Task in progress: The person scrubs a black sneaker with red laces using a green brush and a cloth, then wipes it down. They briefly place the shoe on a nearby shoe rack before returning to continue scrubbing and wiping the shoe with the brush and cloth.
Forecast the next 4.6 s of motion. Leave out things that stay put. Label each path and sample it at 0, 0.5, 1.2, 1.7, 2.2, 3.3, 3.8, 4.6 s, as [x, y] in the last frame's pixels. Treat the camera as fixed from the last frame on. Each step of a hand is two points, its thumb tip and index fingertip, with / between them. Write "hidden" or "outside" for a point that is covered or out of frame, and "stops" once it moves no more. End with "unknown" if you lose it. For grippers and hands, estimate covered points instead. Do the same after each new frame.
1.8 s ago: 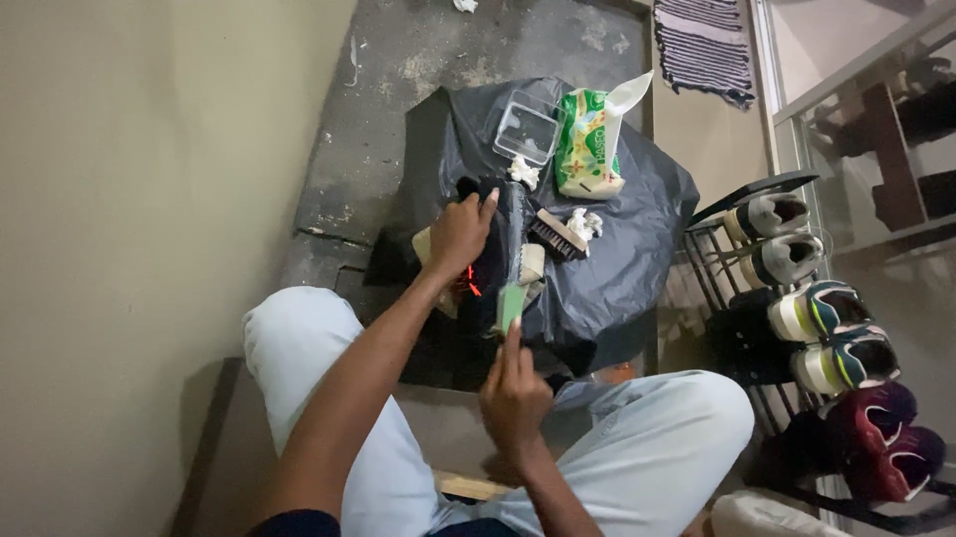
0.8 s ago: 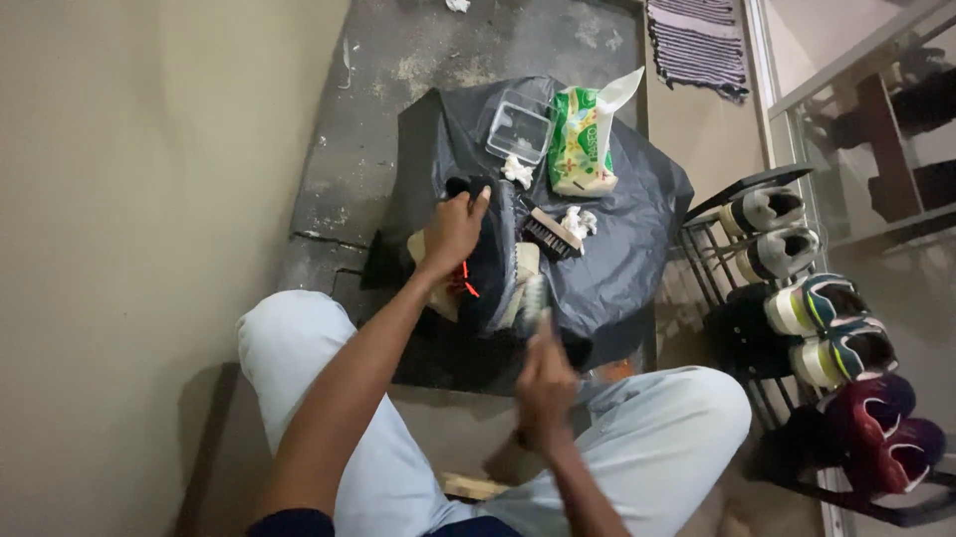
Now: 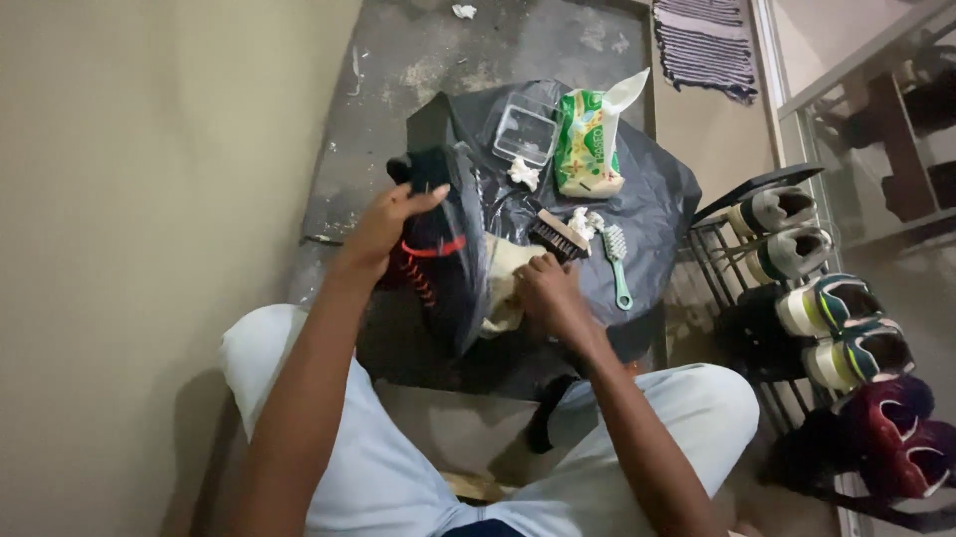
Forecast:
black sneaker with red laces: [444, 254] [453, 267] [439, 254] [432, 241] [456, 267] [443, 250] [479, 265] [488, 244]
beige cloth: [508, 280] [524, 240] [473, 272] [481, 300] [499, 222] [491, 289] [526, 282] [537, 242]
left hand: [455, 193]/[453, 192] [462, 218]/[451, 237] [444, 184]/[435, 224] [422, 166]/[421, 209] [467, 193]/[460, 243] [432, 170]/[433, 223] [492, 220]/[461, 261] [496, 182]/[485, 216]
right hand: [516, 291]/[516, 281] [544, 203]/[545, 199] [482, 276]/[475, 268] [473, 327]/[459, 320] [511, 216]/[503, 204] [483, 325]/[470, 311] [536, 230]/[520, 224] [525, 283]/[529, 266]

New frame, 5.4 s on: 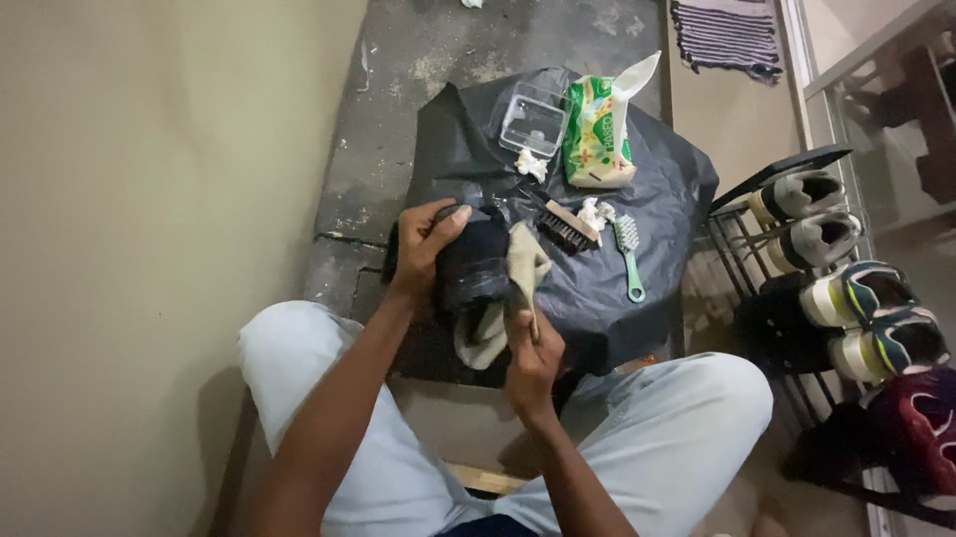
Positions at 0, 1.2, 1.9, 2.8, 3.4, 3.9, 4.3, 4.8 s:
black sneaker with red laces: [474, 261] [459, 280] [489, 276] [477, 266] [476, 268] [490, 264] [503, 267] [504, 244]
beige cloth: [517, 277] [525, 296] [590, 278] [543, 290] [544, 288] [506, 322] [517, 326] [547, 285]
left hand: [470, 203]/[456, 242] [456, 239]/[438, 263] [471, 248]/[448, 279] [462, 238]/[447, 266] [459, 242]/[447, 276] [481, 246]/[466, 280] [506, 243]/[493, 273] [515, 247]/[502, 278]
right hand: [534, 323]/[518, 304] [494, 341]/[488, 314] [686, 273]/[660, 261] [506, 310]/[512, 283] [518, 286]/[506, 299] [457, 382]/[469, 369] [480, 362]/[496, 351] [562, 249]/[540, 266]

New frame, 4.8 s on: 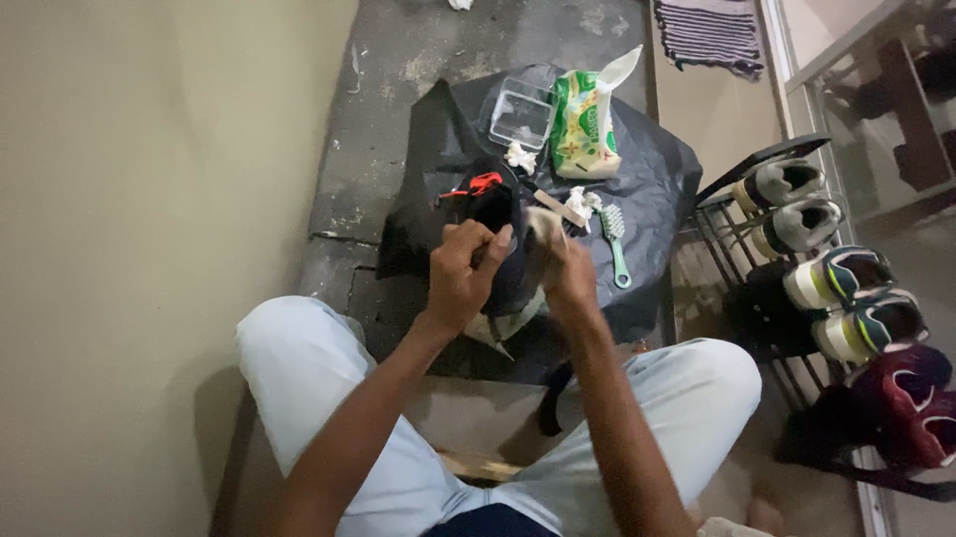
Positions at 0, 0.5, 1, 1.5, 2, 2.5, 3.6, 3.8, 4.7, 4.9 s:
black sneaker with red laces: [493, 224] [493, 210] [496, 228] [490, 234] [496, 234] [630, 221] [813, 418] [806, 406] [801, 398] [801, 385]
left hand: [504, 226]/[492, 257] [527, 261]/[505, 274] [524, 281]/[503, 286] [476, 264]/[453, 245] [472, 261]/[456, 246] [582, 252]/[570, 224] [765, 415]/[746, 406] [770, 404]/[755, 395] [769, 387]/[759, 387] [779, 385]/[761, 386]
right hand: [551, 233]/[530, 252] [567, 220]/[572, 202] [507, 249]/[512, 238] [504, 259]/[510, 243] [509, 259]/[513, 239] [634, 260]/[640, 243] [803, 444]/[803, 438] [809, 428]/[810, 425] [816, 418]/[817, 414] [832, 440]/[838, 439]

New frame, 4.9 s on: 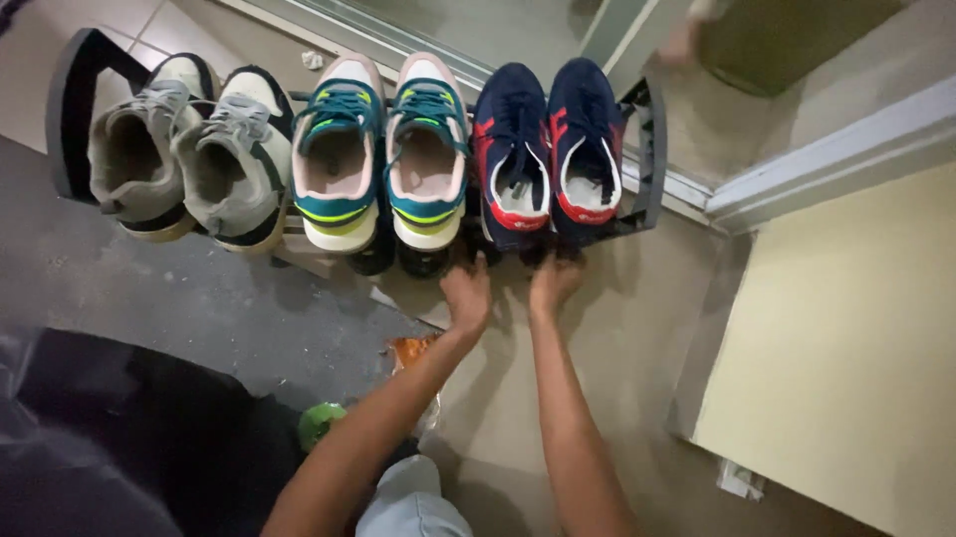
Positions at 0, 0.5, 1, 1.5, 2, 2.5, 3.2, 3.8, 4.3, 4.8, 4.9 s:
black sneaker with red laces: [547, 255] [545, 259] [557, 396] outside outside outside outside outside outside outside outside
left hand: [478, 253]/[475, 265] [518, 328]/[512, 329] [559, 400]/[525, 378] outside outside outside outside outside outside outside outside
right hand: [551, 258]/[552, 255] [558, 265]/[556, 271] [589, 476]/[581, 444] outside outside outside outside outside outside outside outside

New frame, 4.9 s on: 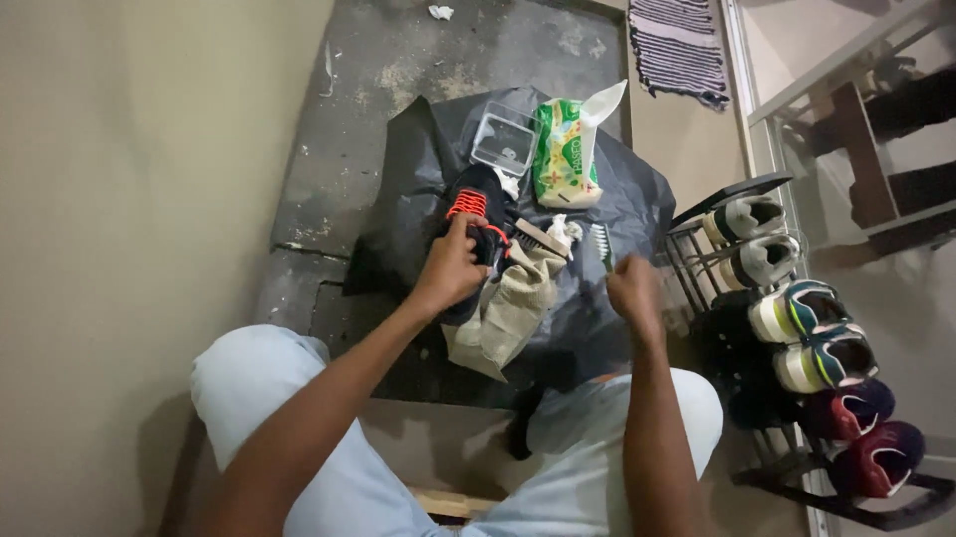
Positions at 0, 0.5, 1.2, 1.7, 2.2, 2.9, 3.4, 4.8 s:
black sneaker with red laces: [472, 231] [475, 231] [469, 234] [477, 224] [466, 233] [448, 241] stops
green brush with white bristles: [606, 258] [570, 177] [513, 137] [520, 142] [550, 197] [476, 254] [479, 210] [479, 168]
left hand: [490, 271]/[484, 226] [497, 274]/[469, 243] [504, 249]/[497, 233] [497, 251]/[470, 229] [444, 213]/[434, 216] [436, 217]/[419, 225] stops
right hand: [604, 279]/[611, 275] [581, 212]/[587, 204] [527, 162]/[526, 144] [531, 164]/[534, 147] [554, 228]/[561, 198] [476, 303]/[474, 262] [471, 261]/[482, 224] [480, 201]/[478, 176]

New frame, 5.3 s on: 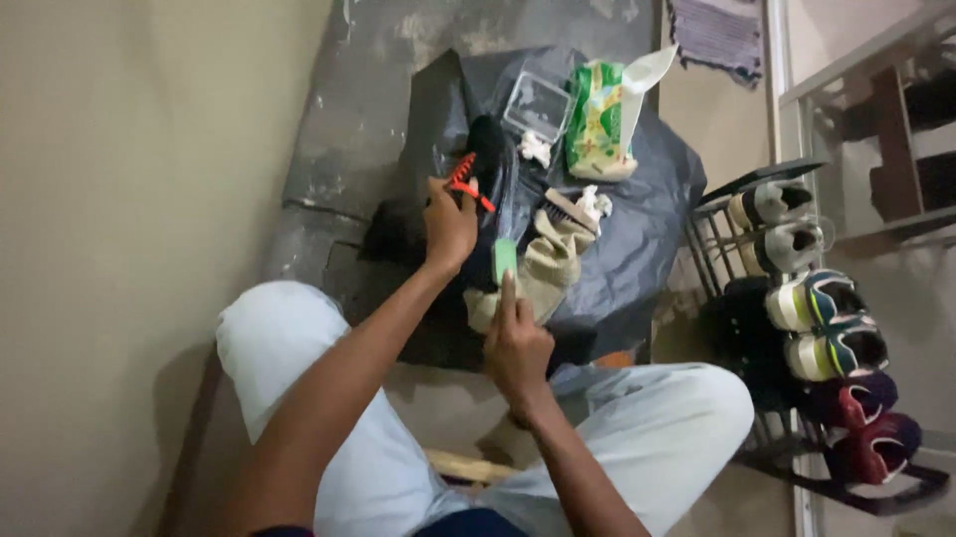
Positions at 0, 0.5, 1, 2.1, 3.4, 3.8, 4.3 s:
black sneaker with red laces: [482, 201] [486, 201] [488, 199] [484, 205] [530, 198] [526, 196] [518, 190]
green brush with white bristles: [505, 268] [503, 267] [504, 268] [515, 142] [608, 186] [555, 256] [554, 281]
left hand: [477, 179]/[454, 184] [481, 181]/[449, 182] [479, 181]/[457, 184] [472, 184]/[453, 188] [505, 166]/[522, 193] [514, 181]/[539, 208] [511, 185]/[533, 207]
right hand: [500, 310]/[504, 272] [492, 321]/[502, 281] [495, 316]/[503, 278] [518, 174]/[518, 148] [603, 223]/[612, 193] [551, 294]/[567, 255] [546, 334]/[565, 295]

